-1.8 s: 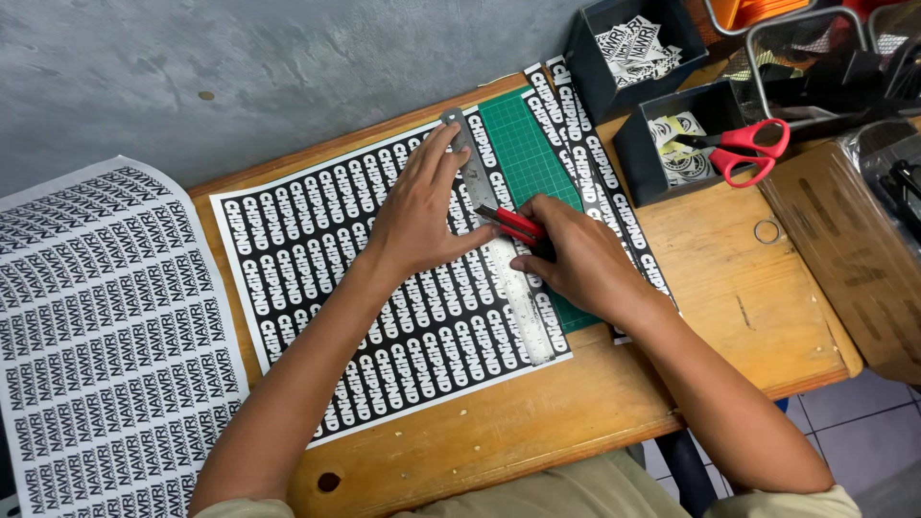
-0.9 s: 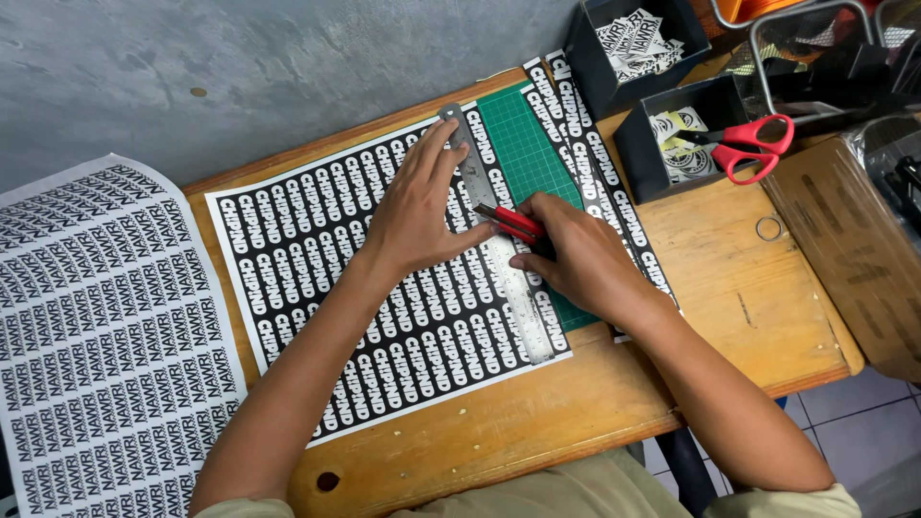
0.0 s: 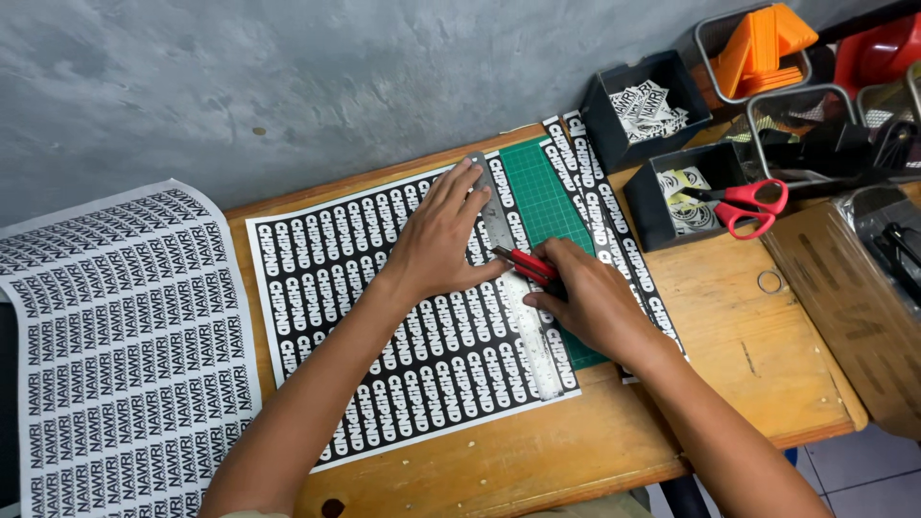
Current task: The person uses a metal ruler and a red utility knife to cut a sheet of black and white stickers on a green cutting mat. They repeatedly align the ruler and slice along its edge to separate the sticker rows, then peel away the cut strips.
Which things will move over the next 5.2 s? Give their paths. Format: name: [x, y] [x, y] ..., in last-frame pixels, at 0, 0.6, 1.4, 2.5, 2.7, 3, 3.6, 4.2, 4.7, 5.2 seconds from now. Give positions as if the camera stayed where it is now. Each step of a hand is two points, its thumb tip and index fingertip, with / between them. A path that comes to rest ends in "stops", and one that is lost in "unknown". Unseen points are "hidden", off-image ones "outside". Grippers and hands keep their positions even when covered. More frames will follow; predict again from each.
red utility knife: [535, 269] [535, 269] [544, 257] [518, 185] [511, 178] [509, 177] [506, 177] [507, 181] [512, 203] [518, 222]
left hand: [512, 264]/[488, 194] [513, 265]/[489, 198] [520, 281]/[488, 206] [515, 266]/[490, 200] [517, 268]/[491, 199] [515, 269]/[492, 198] stops
right hand: [535, 304]/[536, 264] [535, 304]/[536, 266] [537, 295]/[549, 252] [516, 205]/[519, 163] [505, 196]/[506, 157] [505, 191]/[502, 158] [510, 187]/[499, 159] [515, 197]/[504, 164] [521, 221]/[512, 199] [526, 241]/[517, 214]

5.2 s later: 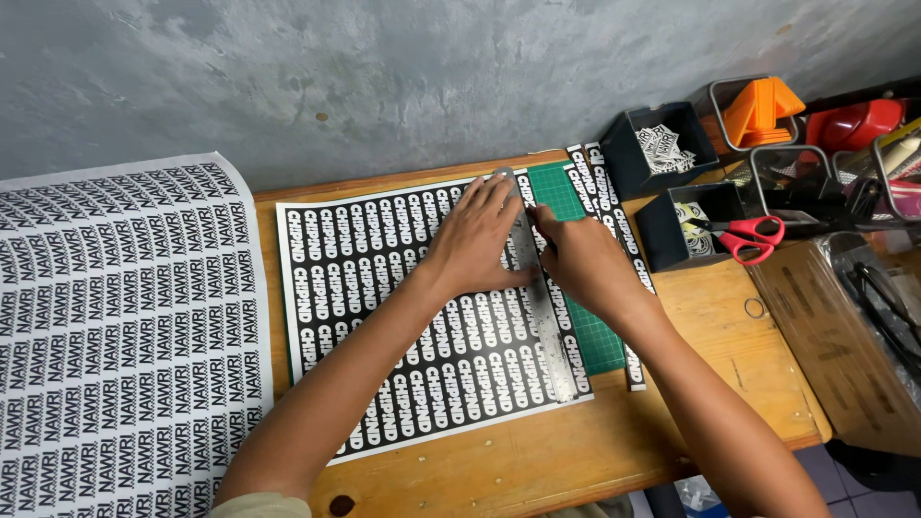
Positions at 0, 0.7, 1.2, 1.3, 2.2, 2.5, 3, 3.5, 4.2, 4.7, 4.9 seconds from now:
red utility knife: [544, 235] [550, 257] [555, 283] [555, 286] [564, 328] [562, 332] [573, 363] [578, 379] [584, 395] [592, 408] [632, 372]
left hand: [532, 276]/[517, 215] [551, 302]/[527, 247] [542, 298]/[527, 247] [539, 299]/[536, 256] [551, 325]/[539, 279] [543, 324]/[549, 300] [556, 343]/[549, 309] [560, 349]/[552, 324] [570, 381]/[553, 326] [568, 381]/[549, 319] [572, 344]/[548, 288]
right hand: [551, 252]/[542, 228] [556, 272]/[547, 249] [571, 306]/[554, 264] [570, 305]/[554, 264] [578, 356]/[567, 303] [577, 353]/[569, 301] [588, 391]/[576, 337] [597, 407]/[581, 350] [602, 429]/[588, 373] [613, 441]/[592, 384] [622, 396]/[643, 333]

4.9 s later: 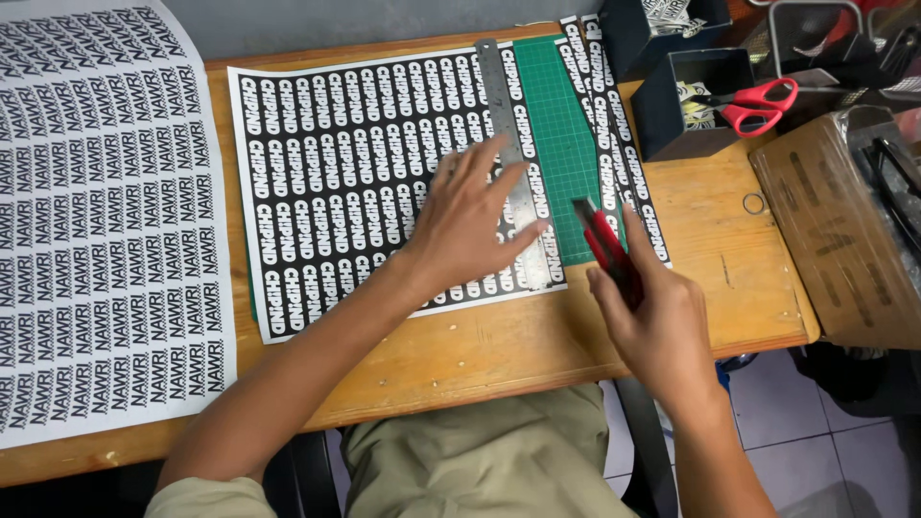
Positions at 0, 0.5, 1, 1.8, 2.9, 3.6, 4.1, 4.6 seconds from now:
red utility knife: [609, 250] [578, 196] [574, 188] [573, 204] stops
left hand: [548, 224]/[526, 167] [527, 187]/[500, 113] [515, 150]/[479, 82] [496, 130]/[444, 46] [438, 53]/[430, 48] [530, 242]/[513, 155] [544, 258]/[517, 158] [545, 259]/[520, 155]
right hand: [596, 275]/[624, 209] [553, 233]/[584, 166] [550, 224]/[582, 161] [552, 239]/[579, 183] stops

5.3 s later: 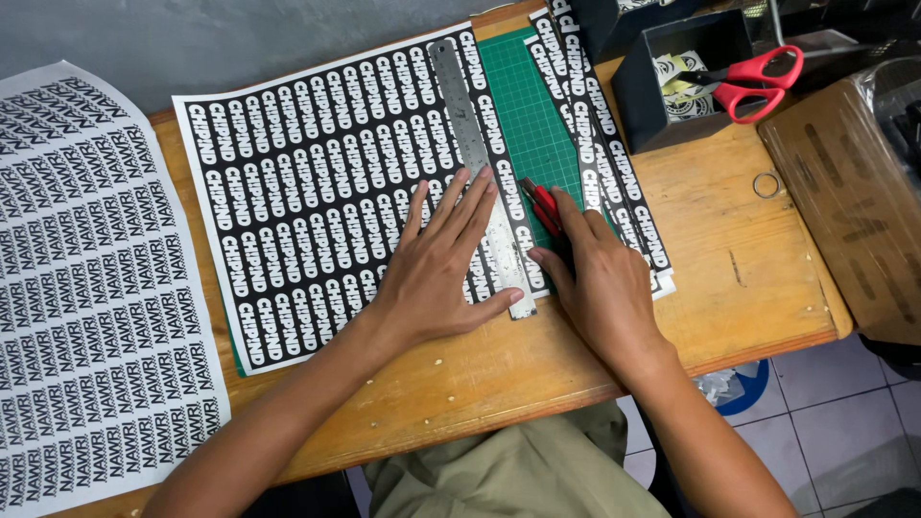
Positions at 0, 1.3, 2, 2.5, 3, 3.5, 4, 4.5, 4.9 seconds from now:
red utility knife: [550, 216] [549, 214] [547, 215] [547, 214] [548, 215] [587, 260] [567, 313] [552, 306] [552, 306]
right hand: [534, 252]/[555, 191] [531, 252]/[555, 190] [531, 253]/[554, 189] [533, 253]/[555, 190] [532, 253]/[556, 189] [586, 286]/[588, 222] [575, 344]/[565, 274] [562, 339]/[552, 281] [564, 342]/[553, 280]

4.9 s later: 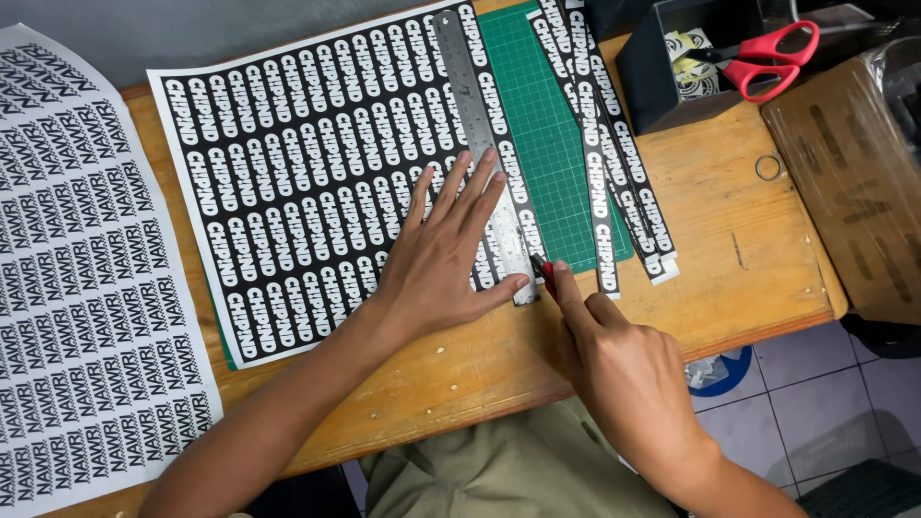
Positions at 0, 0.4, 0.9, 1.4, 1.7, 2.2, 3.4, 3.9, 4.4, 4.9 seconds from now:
metal ruler: [486, 157] [486, 157] [483, 158] [484, 159] [478, 158] [469, 172] [465, 177] stops
red utility knife: [557, 291] [555, 291] [554, 302] [559, 319] [609, 283] [556, 119] [562, 151] stops
left hand: [528, 278]/[506, 171] [529, 276]/[506, 172] [529, 276]/[505, 173] [528, 277]/[505, 174] [517, 278]/[496, 171] [477, 249]/[456, 165] [441, 82]/[434, 28] [448, 93]/[447, 52] [449, 47]/[442, 49] [439, 76]/[439, 37]
right hand: [569, 327]/[559, 265] [565, 327]/[559, 265] [572, 341]/[559, 278] [576, 364]/[566, 303] [611, 311]/[610, 243] [555, 144]/[571, 109] [466, 34]/outside [470, 40]/outside [472, 39]/outside [488, 92]/[482, 74]

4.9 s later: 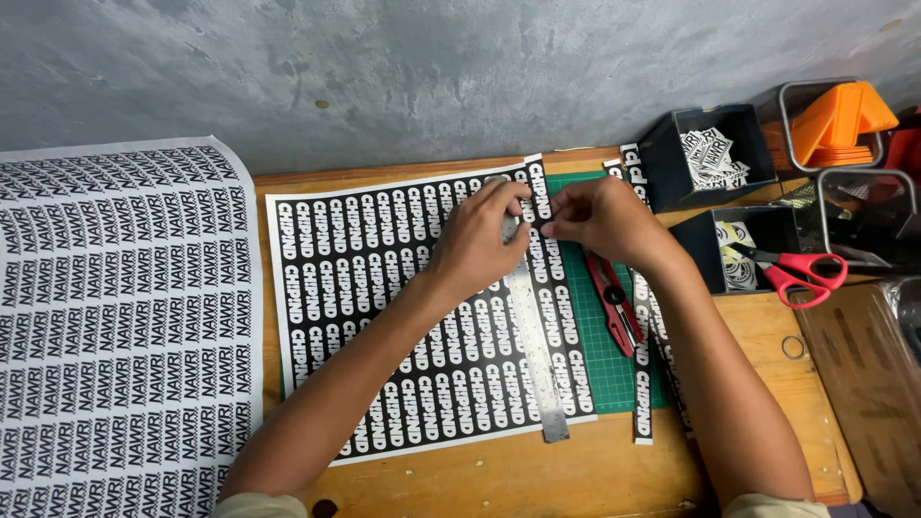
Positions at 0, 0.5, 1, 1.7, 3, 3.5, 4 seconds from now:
black CHPND sticker strip: [561, 288] [559, 288] [560, 286] [557, 295] [550, 300] [584, 287] [657, 293]
left hand: [522, 224]/[529, 196] [531, 260]/[526, 214] [539, 277]/[527, 219] [538, 358]/[524, 241] [562, 390]/[544, 301] [551, 395]/[544, 311] [554, 395]/[547, 309]
right hand: [553, 233]/[550, 217] [551, 235]/[551, 230] [550, 239]/[550, 232] [566, 372]/[583, 337] [561, 391]/[573, 371] [591, 383]/[594, 359] [689, 360]/[695, 328]

